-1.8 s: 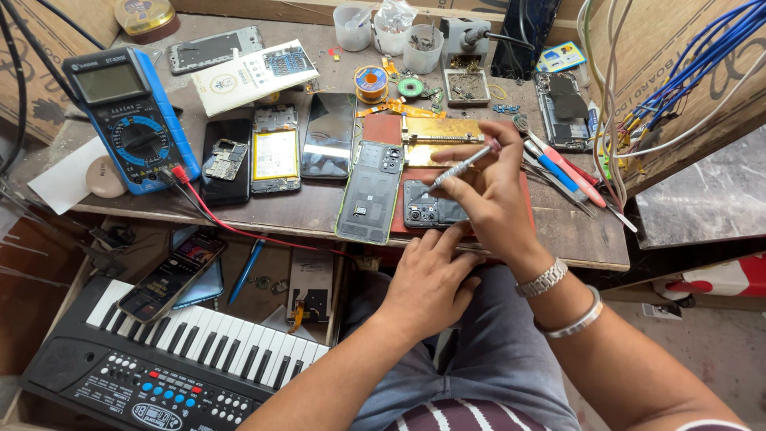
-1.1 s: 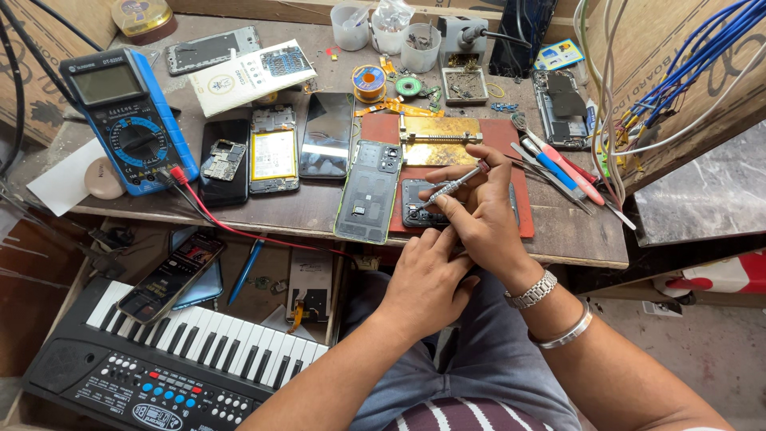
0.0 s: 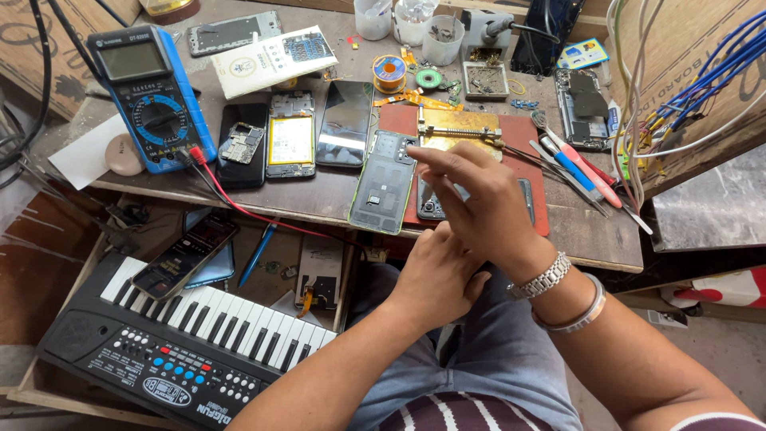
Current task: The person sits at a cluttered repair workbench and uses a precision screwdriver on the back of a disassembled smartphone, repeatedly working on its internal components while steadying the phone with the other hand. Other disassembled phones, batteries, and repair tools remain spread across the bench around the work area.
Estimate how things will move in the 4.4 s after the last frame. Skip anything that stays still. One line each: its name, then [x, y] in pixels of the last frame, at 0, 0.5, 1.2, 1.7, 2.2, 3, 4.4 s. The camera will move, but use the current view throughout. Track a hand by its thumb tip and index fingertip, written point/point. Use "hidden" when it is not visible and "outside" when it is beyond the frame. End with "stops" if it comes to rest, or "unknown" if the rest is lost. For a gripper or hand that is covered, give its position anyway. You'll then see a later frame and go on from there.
silver precision screwdriver with pink cap: [429, 182] [434, 185] [432, 189] [448, 186] [457, 188] [577, 176] [554, 182]
left hand: [483, 278]/[489, 248] [484, 279]/[488, 252] [483, 281]/[492, 256] [486, 281]/[494, 264] [485, 284]/[498, 267] [484, 282]/[491, 260] [350, 203]/[353, 192]
right hand: [429, 177]/[413, 146] [420, 187]/[415, 149] [429, 180]/[427, 145] [453, 183]/[455, 155] [461, 198]/[475, 164] [554, 182]/[641, 148] [539, 183]/[594, 151]

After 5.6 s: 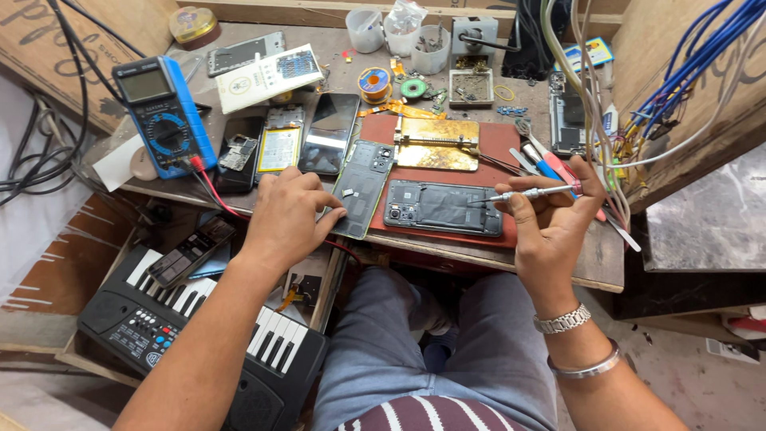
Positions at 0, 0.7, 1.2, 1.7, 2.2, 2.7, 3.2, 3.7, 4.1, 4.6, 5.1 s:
silver precision screwdriver with pink cap: [534, 193] [534, 193] [533, 193] [534, 194] [535, 195] [575, 195] [574, 196] [566, 197] [563, 197] [549, 189] [542, 186]
left hand: [341, 215]/[336, 211] [349, 207]/[345, 208] [373, 210]/[370, 208] [390, 214]/[387, 211] [387, 211]/[385, 207] [389, 214]/[388, 209] [422, 209]/[418, 206] [481, 204]/[478, 199] [479, 206]/[479, 199] [469, 228]/[478, 209] [475, 281]/[489, 254]
right hand: [514, 195]/[569, 160] [515, 195]/[573, 159] [515, 196]/[573, 159] [516, 196]/[573, 162] [518, 196]/[575, 165] [564, 194]/[644, 177] [559, 196]/[638, 176] [556, 197]/[632, 172] [553, 198]/[624, 172] [535, 192]/[616, 160] [525, 195]/[581, 156]

